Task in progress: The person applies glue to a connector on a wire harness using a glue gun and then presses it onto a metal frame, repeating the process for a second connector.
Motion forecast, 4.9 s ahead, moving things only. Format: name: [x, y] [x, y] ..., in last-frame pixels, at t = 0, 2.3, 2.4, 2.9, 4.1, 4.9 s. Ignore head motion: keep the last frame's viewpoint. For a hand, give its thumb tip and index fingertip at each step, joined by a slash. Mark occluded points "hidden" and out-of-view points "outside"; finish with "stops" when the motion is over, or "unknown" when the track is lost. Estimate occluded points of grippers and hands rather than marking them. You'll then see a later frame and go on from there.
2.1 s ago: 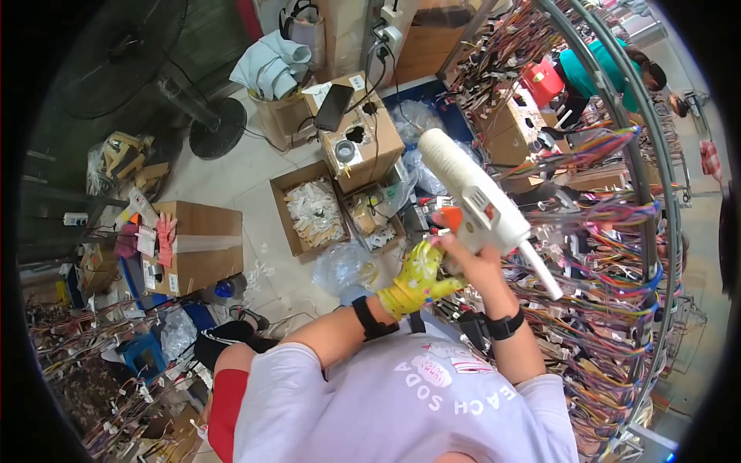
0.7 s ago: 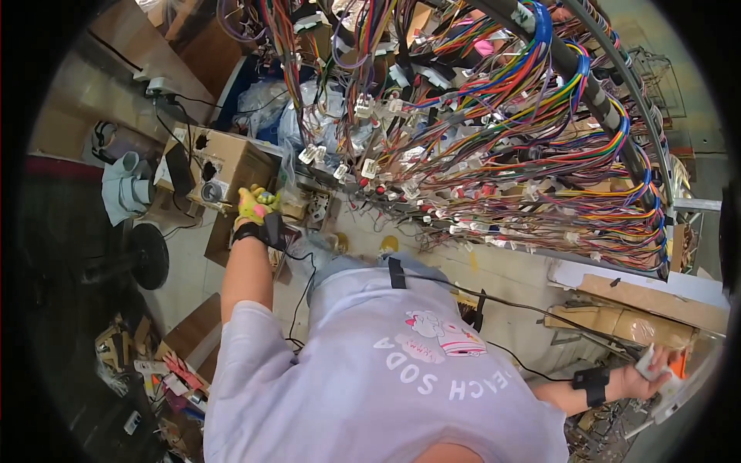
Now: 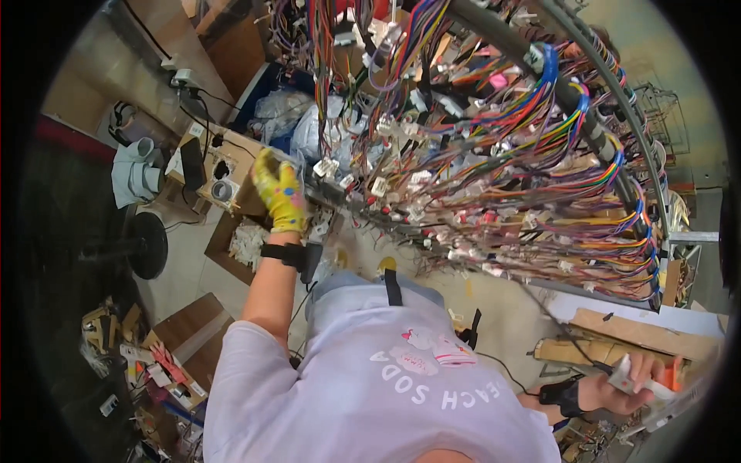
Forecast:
white hot glue gun: [660, 388] [467, 229] [465, 225] [417, 211] [434, 208] [455, 213]
multicolored wire harness with white connectors: [321, 75] [337, 47] [337, 48] [272, 33] [285, 52] [315, 54]
left hand: [286, 164]/[270, 152] [340, 168]/[330, 141] [342, 166]/[325, 140] [328, 172]/[326, 157] [323, 163]/[310, 143] [336, 143]/[319, 134]
right hand: [648, 402]/[674, 360] [443, 286]/[438, 235] [438, 286]/[436, 231] [422, 276]/[410, 246] [444, 256]/[436, 232] [441, 272]/[437, 248]

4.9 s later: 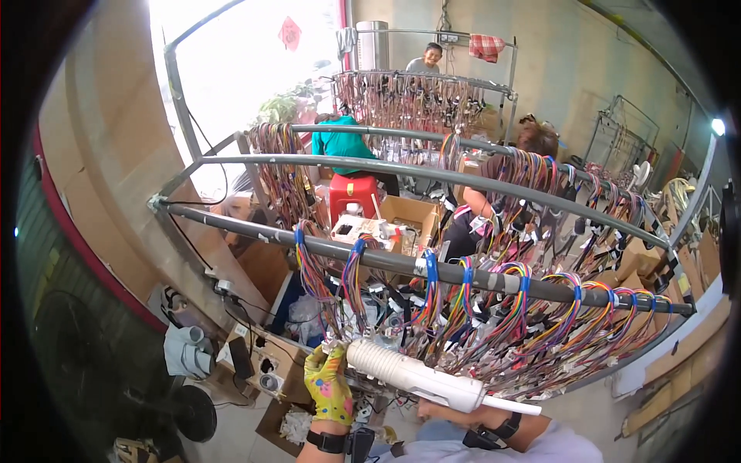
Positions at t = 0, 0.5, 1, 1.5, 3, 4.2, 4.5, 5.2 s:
right hand: [418, 420]/[413, 405] [418, 419]/[421, 408] [425, 411]/[417, 386] [416, 408]/[406, 381] [406, 407]/[399, 384] [411, 408]/[405, 385] [414, 408]/[403, 381] [415, 394]/[404, 381]

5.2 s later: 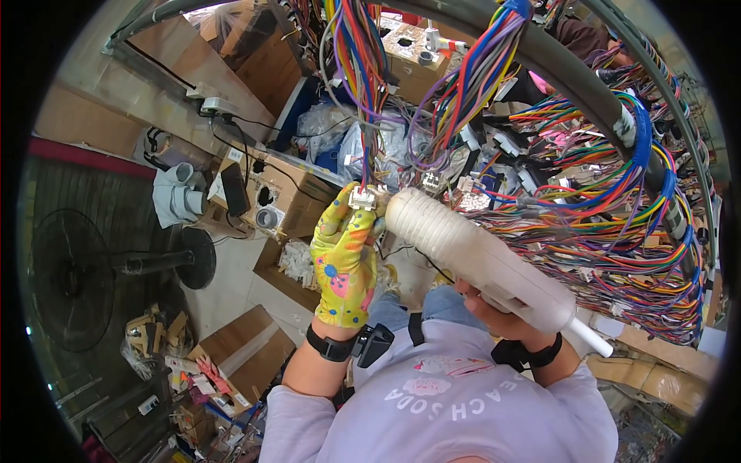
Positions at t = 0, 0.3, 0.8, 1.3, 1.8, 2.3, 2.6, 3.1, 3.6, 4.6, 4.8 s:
white hot glue gun: [483, 262] [482, 265] [481, 267] [482, 265] [474, 272] [470, 267] [471, 268] [466, 269] [469, 263] stops
multicolored wire harness with white connectors: [361, 75] [361, 77] [367, 80] [366, 78] [348, 82] [331, 86] [330, 83] [330, 81] [336, 81] stops
left hand: [363, 214]/[350, 187] [359, 210]/[350, 185] [363, 212]/[352, 185] [360, 211]/[352, 179] [349, 213]/[364, 188] [345, 216]/[363, 190] [345, 212]/[363, 187] [343, 211]/[360, 188] [371, 225]/[366, 189] [341, 212]/[363, 185] [337, 208]/[361, 183]
right hand: [481, 298]/[466, 271] [472, 309]/[467, 272] [469, 310]/[466, 276] [470, 310]/[469, 273] [463, 304]/[460, 276] [466, 297]/[456, 268] [470, 301]/[456, 267] [458, 322]/[457, 264] [463, 301]/[458, 269] stops

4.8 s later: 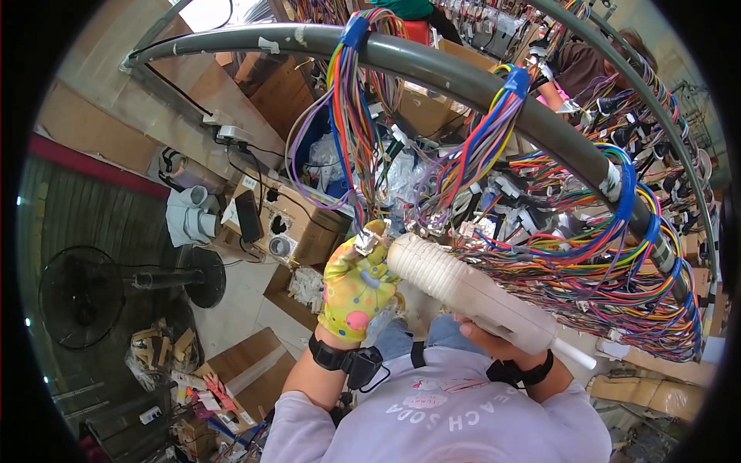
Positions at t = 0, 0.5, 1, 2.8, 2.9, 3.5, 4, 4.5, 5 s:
white hot glue gun: [474, 296] [472, 297] [475, 294] [494, 301] [495, 301] [497, 304] stops
multicolored wire harness with white connectors: [352, 130] [356, 129] [358, 129] [405, 128] [405, 128] [410, 125] [410, 127] [406, 129] [403, 131]
left hand: [352, 249]/[373, 225] [383, 276]/[375, 233] [351, 247]/[376, 228] [386, 258]/[364, 236] [386, 258]/[364, 236] [386, 259]/[363, 237] [386, 262]/[365, 239] [386, 262]/[370, 243] [386, 266]/[374, 242]
right hand: [464, 334]/[460, 307] [464, 337]/[461, 303] [465, 332]/[460, 301] [469, 343]/[467, 307] [469, 343]/[467, 308] [473, 344]/[470, 307] [477, 345]/[474, 311] [473, 344]/[471, 308] [481, 342]/[477, 308]

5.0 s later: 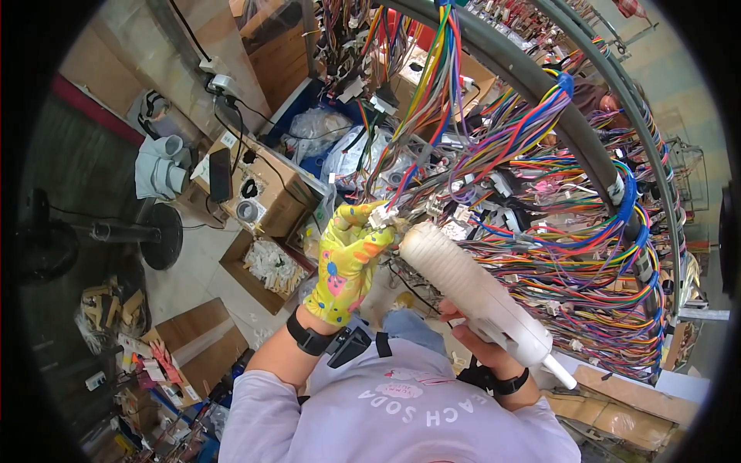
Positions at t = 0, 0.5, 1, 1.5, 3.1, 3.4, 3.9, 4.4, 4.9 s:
white hot glue gun: [479, 297] [485, 296] [484, 289] [486, 294] [498, 353] [497, 355] [496, 332] [502, 317] [504, 320]
multicolored wire harness with white connectors: [428, 104] [432, 102] [431, 93] [426, 97] [408, 110] stops
multicolored wire harness with white connectors: [509, 139] [509, 139] [509, 139] [509, 139] [496, 140] [492, 147] [509, 167] [520, 173] [524, 179]
left hand: [380, 236]/[369, 210] [381, 235]/[374, 206] [380, 232]/[380, 203] [375, 226]/[382, 200] [419, 208]/[444, 203] [405, 221]/[427, 213] [421, 260]/[412, 232] [430, 267]/[417, 242] [432, 264]/[420, 243]
right hand: [459, 331]/[458, 295] [458, 329]/[459, 295] [457, 329]/[458, 296] [458, 336]/[462, 295] [471, 380]/[483, 356] [470, 381]/[483, 358] [469, 368]/[488, 334] [487, 354]/[500, 317] [486, 357]/[498, 320]

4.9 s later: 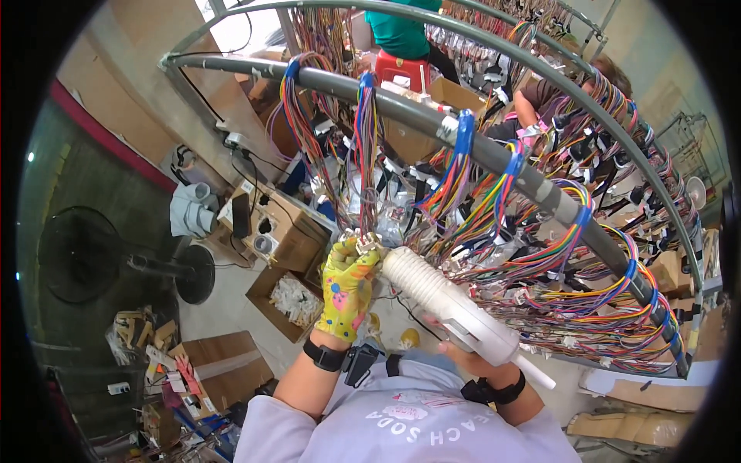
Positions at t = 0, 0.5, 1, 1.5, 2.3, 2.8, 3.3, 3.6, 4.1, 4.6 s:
left hand: [371, 255]/[362, 240] [374, 255]/[362, 236] [376, 254]/[365, 233] [372, 254]/[360, 236] [374, 253]/[360, 234] [374, 252]/[361, 235] [372, 252]/[361, 235] [372, 254]/[360, 236] [372, 256]/[366, 232] [356, 247]/[363, 225]
right hand: [442, 347]/[442, 305] [435, 339]/[430, 315] [433, 336]/[429, 310] [434, 335]/[431, 319] [430, 335]/[432, 314] [434, 333]/[432, 317] [435, 331]/[432, 315] [441, 330]/[437, 315] [439, 333]/[437, 311] [434, 338]/[432, 304]

